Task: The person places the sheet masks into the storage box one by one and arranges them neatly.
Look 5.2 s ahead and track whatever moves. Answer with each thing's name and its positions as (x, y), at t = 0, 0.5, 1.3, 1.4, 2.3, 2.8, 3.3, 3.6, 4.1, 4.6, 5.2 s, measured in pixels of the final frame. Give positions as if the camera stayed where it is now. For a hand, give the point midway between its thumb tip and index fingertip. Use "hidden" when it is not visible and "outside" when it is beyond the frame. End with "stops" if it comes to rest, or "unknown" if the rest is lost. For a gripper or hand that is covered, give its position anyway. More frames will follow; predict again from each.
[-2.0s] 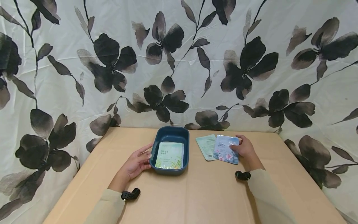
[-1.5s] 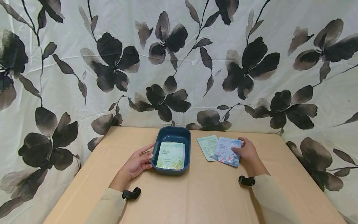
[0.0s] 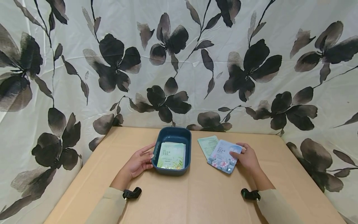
blue floral sheet mask packet: (225, 156) (224, 158) (219, 163) (218, 163) (209, 162) (203, 160) (197, 158) (192, 156) (187, 155) (180, 153) (175, 151)
right hand: (233, 149) (233, 150) (227, 153) (226, 154) (216, 150) (209, 148) (202, 145) (198, 144) (192, 142) (186, 141) (181, 139)

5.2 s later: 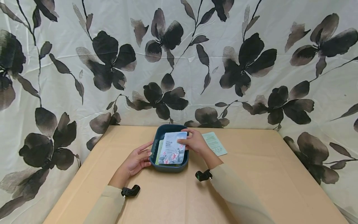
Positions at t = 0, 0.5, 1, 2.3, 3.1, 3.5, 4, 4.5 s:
right hand: (178, 136) (174, 136) (175, 139) (179, 142) (189, 140) (195, 140) (202, 140) (206, 140)

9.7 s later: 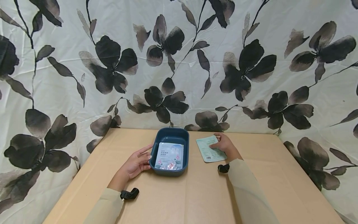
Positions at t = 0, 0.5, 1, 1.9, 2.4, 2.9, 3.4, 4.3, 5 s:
mint green sheet mask packet with barcode: (211, 149) (211, 149) (211, 149) (212, 150) (212, 154) (211, 157) (209, 160) (207, 162) (206, 163)
right hand: (212, 141) (212, 141) (212, 141) (215, 141) (215, 145) (214, 148) (213, 150) (211, 152) (210, 152)

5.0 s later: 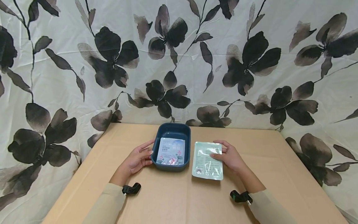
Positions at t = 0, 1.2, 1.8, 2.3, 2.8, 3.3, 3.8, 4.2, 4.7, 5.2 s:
mint green sheet mask packet with barcode: (208, 161) (194, 153) (187, 151) (181, 148) (178, 146) (175, 147) stops
right hand: (212, 149) (199, 142) (192, 140) (186, 137) (182, 135) (177, 135) (178, 137) stops

